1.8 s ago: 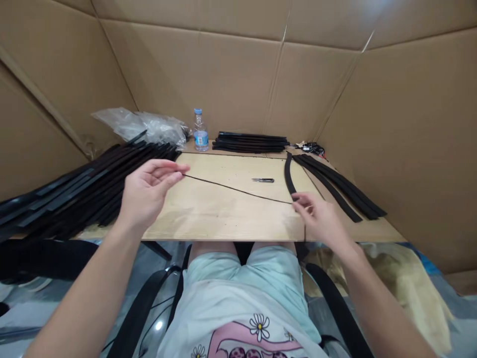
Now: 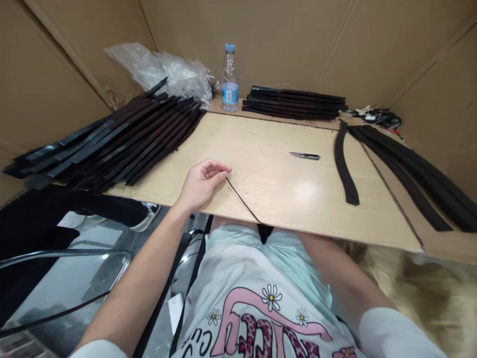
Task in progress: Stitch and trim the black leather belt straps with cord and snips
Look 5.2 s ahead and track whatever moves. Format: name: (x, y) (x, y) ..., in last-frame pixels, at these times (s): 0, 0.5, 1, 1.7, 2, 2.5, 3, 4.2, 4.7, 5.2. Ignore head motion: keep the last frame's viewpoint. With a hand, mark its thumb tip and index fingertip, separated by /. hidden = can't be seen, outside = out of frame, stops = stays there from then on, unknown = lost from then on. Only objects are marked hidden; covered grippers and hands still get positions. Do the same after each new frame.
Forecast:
thin black cord: (244, 203) (242, 203) (231, 196) (175, 194) (205, 176) (269, 179) (273, 198) (286, 197) (293, 198) (292, 199)
black leather belt strap: (341, 163) (341, 163) (341, 163) (341, 163) (341, 163) (344, 162) (352, 154) (348, 125) (350, 126) (345, 128)
left hand: (230, 173)/(226, 171) (229, 173)/(225, 171) (212, 163)/(199, 155) (95, 141)/(2, 134) (173, 146)/(125, 126) (245, 100)/(239, 95) (252, 132)/(249, 128) (269, 128)/(263, 129) (285, 145)/(277, 146) (284, 142)/(281, 146)

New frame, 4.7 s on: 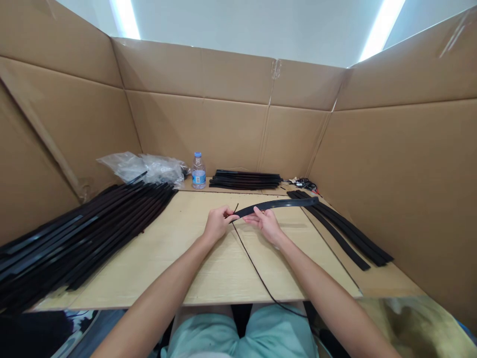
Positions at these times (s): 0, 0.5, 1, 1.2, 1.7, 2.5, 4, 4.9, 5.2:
black leather belt strap: (271, 204) (271, 205) (270, 210) (271, 210) (268, 212) (249, 224) (260, 227) (262, 227) (265, 227)
left hand: (239, 217)/(233, 218) (238, 215)/(237, 218) (237, 217)/(235, 218) (237, 217)/(234, 218) (235, 216)/(233, 218) (232, 220)/(231, 221) (236, 224)/(234, 227) stops
right hand: (250, 205)/(252, 214) (249, 208)/(249, 216) (251, 212)/(251, 219) (251, 211)/(250, 219) (247, 217)/(248, 226) (240, 226)/(242, 222) (238, 226)/(244, 222) stops

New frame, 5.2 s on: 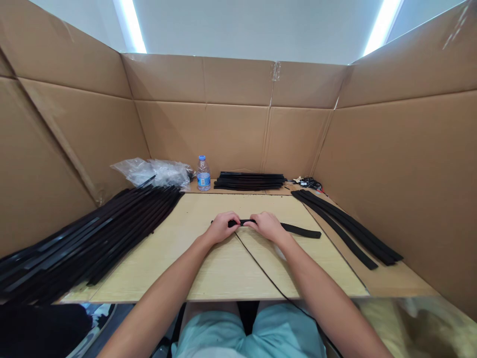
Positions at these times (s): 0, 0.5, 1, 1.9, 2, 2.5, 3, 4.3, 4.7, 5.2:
thin black cord: (262, 270) (259, 270) (261, 270) (264, 269) (265, 269) (263, 269) (262, 268) (235, 262) (237, 263) (261, 262)
black leather belt strap: (265, 225) (265, 224) (265, 224) (264, 224) (264, 224) (264, 224) (265, 224) (273, 218) (261, 217) (258, 218)
left hand: (239, 225)/(240, 227) (238, 225)/(240, 227) (238, 226)/(239, 228) (241, 226)/(241, 227) (240, 225)/(242, 227) (240, 225)/(243, 228) (239, 226)/(241, 228) (208, 200)/(208, 199) (223, 208)/(222, 206) (238, 224)/(240, 213)
right hand: (242, 222)/(250, 224) (243, 229)/(247, 221) (242, 227)/(247, 221) (244, 223)/(246, 223) (245, 224)/(247, 223) (243, 227)/(247, 221) (243, 225)/(247, 223) (251, 214)/(258, 217) (246, 217)/(252, 218) (244, 218)/(250, 219)

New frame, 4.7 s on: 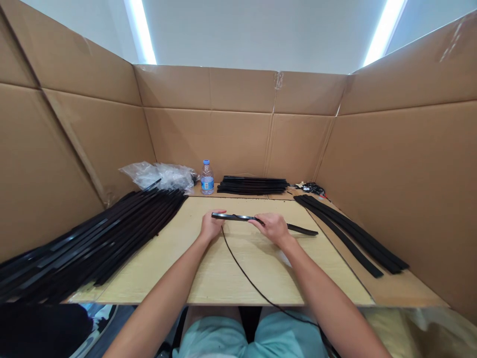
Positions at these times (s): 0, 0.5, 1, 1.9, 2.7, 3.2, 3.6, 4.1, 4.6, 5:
thin black cord: (240, 267) (264, 267) (264, 268) (264, 270) (265, 272) (264, 271) (260, 269) (260, 270) (245, 265) (226, 268)
left hand: (226, 212)/(226, 210) (242, 228)/(244, 217) (242, 223)/(239, 219) (245, 222)/(248, 227) (242, 223)/(243, 224) (240, 221)/(241, 223) (241, 220)/(241, 222) (239, 220)/(240, 219) (221, 214)/(224, 216) (217, 208)/(216, 207)
right hand: (249, 221)/(256, 222) (248, 222)/(253, 223) (247, 221)/(252, 223) (250, 218)/(256, 221) (248, 225)/(253, 226) (246, 227)/(252, 228) (246, 228)/(250, 226) (251, 228)/(241, 225) (251, 225)/(248, 221) (254, 219)/(253, 214)

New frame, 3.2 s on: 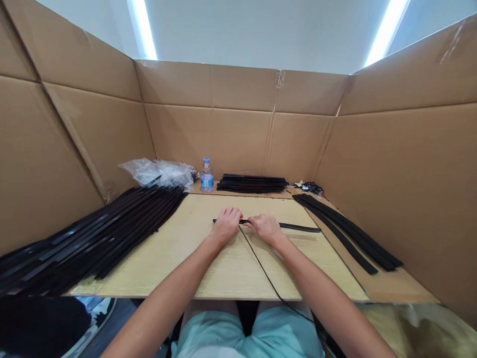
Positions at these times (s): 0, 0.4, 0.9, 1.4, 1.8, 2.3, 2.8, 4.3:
thin black cord: (262, 267) (258, 266) (258, 266) (243, 262) (224, 264) (259, 262) (255, 269) (252, 269)
black leather belt strap: (267, 224) (266, 223) (265, 224) (268, 222) (268, 218) (256, 219) (250, 221) (270, 222)
left hand: (239, 218)/(240, 220) (240, 218)/(240, 220) (238, 218)/(239, 217) (220, 211)/(223, 214) (216, 205)/(216, 204) (241, 221)/(245, 216) (240, 223)/(242, 218) (243, 221)/(243, 225)
right hand: (245, 225)/(251, 225) (245, 226)/(249, 224) (249, 226)/(240, 222) (250, 222)/(247, 218) (253, 216)/(252, 212) (247, 220)/(244, 215) (245, 225)/(244, 218) (247, 220)/(252, 219)

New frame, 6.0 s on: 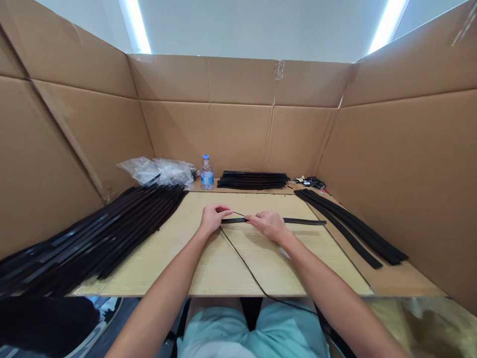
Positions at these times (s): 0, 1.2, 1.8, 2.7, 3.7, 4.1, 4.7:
thin black cord: (244, 262) (266, 263) (267, 263) (259, 261) stops
black leather belt strap: (271, 220) (254, 220) (252, 221) (254, 212) (254, 209) (256, 209) (259, 210)
left hand: (234, 212)/(230, 211) (245, 220)/(244, 214) (244, 225)/(244, 218) (245, 216)/(241, 212) (242, 206)/(240, 206) stops
right hand: (249, 222)/(246, 219) (247, 222)/(241, 220) (248, 223)/(243, 219) (248, 215)/(250, 212) (248, 209)/(245, 210) (245, 207)/(244, 209) (246, 210)/(239, 199)

